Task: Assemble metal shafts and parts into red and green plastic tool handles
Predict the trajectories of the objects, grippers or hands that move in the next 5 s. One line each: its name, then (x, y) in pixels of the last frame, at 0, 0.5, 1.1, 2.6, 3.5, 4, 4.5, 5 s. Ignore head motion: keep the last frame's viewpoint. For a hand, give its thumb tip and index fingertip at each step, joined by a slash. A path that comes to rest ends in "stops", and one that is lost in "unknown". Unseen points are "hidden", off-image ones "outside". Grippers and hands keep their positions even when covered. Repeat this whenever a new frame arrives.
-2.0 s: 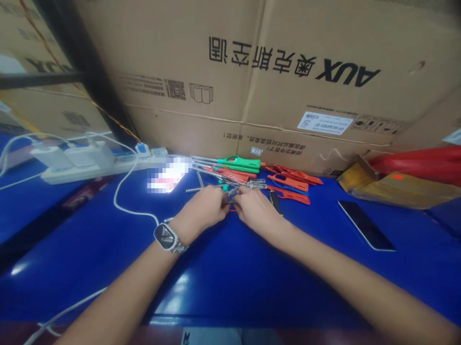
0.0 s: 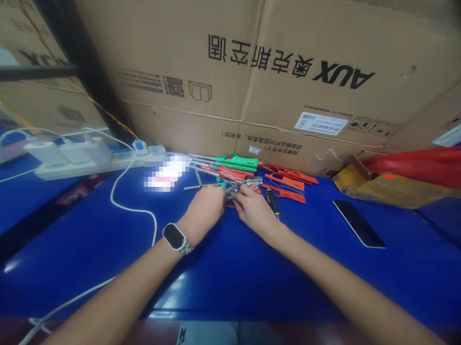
red lighter handle with metal shaft: (230, 202) (234, 203) (234, 202) (239, 201) (246, 203) (245, 205) (239, 203) (235, 206)
left hand: (222, 198)/(222, 203) (225, 198)/(226, 204) (227, 194)/(227, 198) (235, 204)/(237, 202) (238, 208)/(240, 210) (239, 214)/(242, 213) (232, 207)/(237, 202) (229, 205)/(231, 209)
right hand: (236, 201)/(232, 198) (240, 200)/(236, 202) (239, 200)/(237, 203) (242, 206)/(235, 205) (247, 205)/(241, 199) (245, 212)/(240, 200) (244, 212)/(236, 206) (243, 212)/(234, 208)

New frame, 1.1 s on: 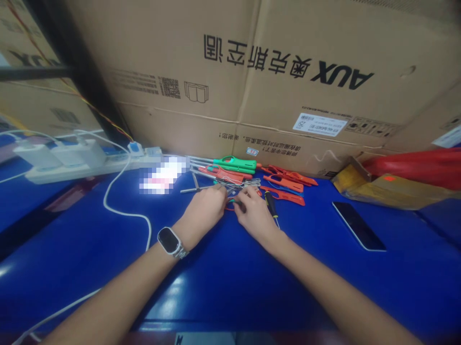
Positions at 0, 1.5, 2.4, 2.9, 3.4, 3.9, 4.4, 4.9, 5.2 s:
red lighter handle with metal shaft: (230, 205) (236, 204) (243, 206) (242, 208) (236, 206) (232, 209) stops
left hand: (224, 197)/(224, 200) (232, 207)/(234, 205) (235, 211)/(237, 213) (236, 218)/(240, 216) (229, 210)/(234, 205) (226, 208)/(228, 212) (221, 216)/(227, 213) (218, 214)/(220, 217) (218, 210)/(221, 218)
right hand: (237, 203)/(234, 206) (239, 209)/(232, 208) (244, 208)/(238, 202) (243, 215)/(237, 203) (241, 215)/(233, 209) stops

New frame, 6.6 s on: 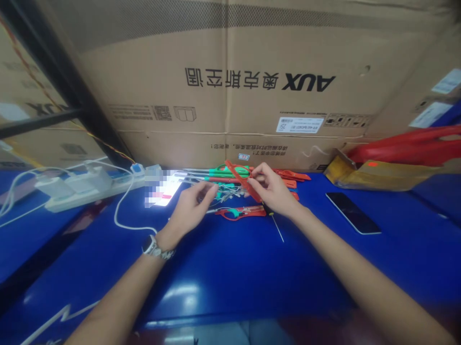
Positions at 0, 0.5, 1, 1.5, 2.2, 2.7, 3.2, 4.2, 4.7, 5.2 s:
red lighter handle with metal shaft: (238, 213) (255, 211) (260, 213) (258, 212) (228, 214) (229, 216) (231, 217) (232, 212) (231, 213) (232, 207)
red plastic handle cover half: (243, 182) (269, 174) (263, 187) (258, 192) (230, 210) (232, 212) (233, 213) (233, 209) (232, 211) (234, 205)
left hand: (218, 188)/(218, 191) (250, 214)/(255, 207) (257, 214)/(264, 212) (255, 218)/(262, 211) (205, 197)/(214, 200) (217, 213)/(222, 207) (226, 219)/(225, 219) (227, 212)/(226, 211) (227, 212)/(226, 213) (227, 206)/(228, 197)
right hand: (248, 180)/(251, 181) (269, 180)/(265, 190) (261, 190)/(254, 188) (258, 195)/(254, 180) (232, 221)/(233, 212) (235, 223)/(231, 213) (235, 225)/(237, 216) (239, 215)/(242, 215) (238, 217)/(241, 214) (236, 212)/(233, 211)

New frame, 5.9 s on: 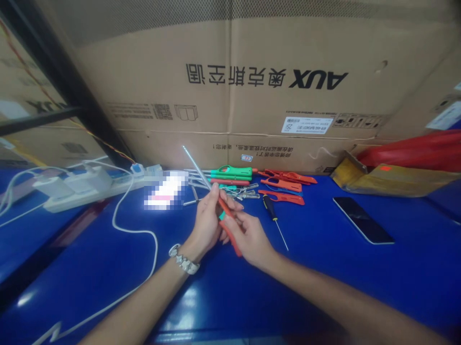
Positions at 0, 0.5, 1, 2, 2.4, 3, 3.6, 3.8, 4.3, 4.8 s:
red lighter handle with metal shaft: (225, 221) (220, 216) (221, 223) (196, 199) (208, 200) (219, 203) (219, 207) (224, 208) (224, 213) (219, 211)
small green plastic collar: hidden hidden hidden hidden hidden (262, 186) (264, 188) (256, 197) (234, 205) (227, 206)
left hand: (221, 183)/(225, 201) (210, 177)/(216, 191) (210, 179)/(222, 191) (216, 194)/(209, 203) (220, 200)/(214, 208) (224, 206)/(220, 211) (227, 207)/(221, 214) (229, 209)/(223, 214) (226, 214)/(229, 202) (223, 212)/(226, 202)
right hand: (224, 217)/(218, 223) (224, 227)/(233, 249) (219, 237)/(230, 251) (221, 196)/(223, 198) (219, 197)/(223, 198) (262, 187)/(263, 188) (266, 183)/(259, 185) (256, 191)/(257, 192) (229, 207)/(233, 206) (225, 206)/(232, 206)

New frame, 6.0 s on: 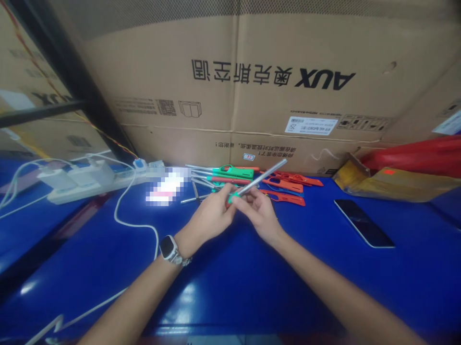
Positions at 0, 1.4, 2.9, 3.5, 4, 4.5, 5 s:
red lighter handle with metal shaft: (225, 203) (231, 203) (230, 214) (229, 221) (233, 215) (243, 212) (231, 215)
small green plastic collar: (233, 197) (208, 186) hidden hidden hidden hidden hidden
black and yellow screwdriver: (265, 199) (265, 199) (265, 199) (265, 199) (272, 202) (280, 204) (255, 178)
left hand: (236, 201)/(238, 198) (206, 176)/(214, 200) (226, 216)/(226, 214) (225, 225)/(220, 224) (228, 222)/(222, 218) (251, 217)/(245, 212) (238, 213)/(233, 210)
right hand: (234, 200)/(239, 197) (238, 212)/(240, 209) (240, 219)/(242, 216) (237, 222)/(240, 225) (250, 207)/(246, 207) (268, 202)/(283, 212) (242, 184)/(245, 184)

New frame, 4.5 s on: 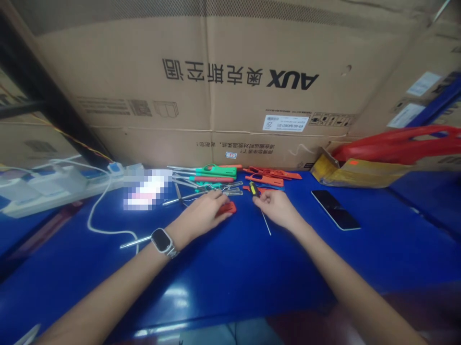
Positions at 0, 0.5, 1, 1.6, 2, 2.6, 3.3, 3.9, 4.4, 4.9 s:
red lighter handle with metal shaft: (225, 209) (212, 213) stops
black and yellow screwdriver: (257, 198) (234, 176) (242, 178) (245, 175) (244, 174) (241, 174) (237, 175) (234, 175) (240, 173) (236, 173)
left hand: (232, 213)/(227, 209) (219, 211)/(215, 209) (214, 207)/(213, 203) (214, 203)/(214, 208) (214, 204)/(214, 209) (214, 205)/(215, 211) (224, 216)/(224, 209) (225, 214)/(222, 208) (222, 208)/(222, 210) (223, 211)/(223, 207)
right hand: (249, 197)/(262, 206) (222, 182)/(225, 182) (230, 181)/(233, 183) (232, 180)/(235, 182) (230, 180)/(234, 181) (228, 181)/(233, 183) (225, 185)/(228, 180) (222, 186)/(225, 180) (225, 182)/(231, 182) (222, 185)/(227, 180)

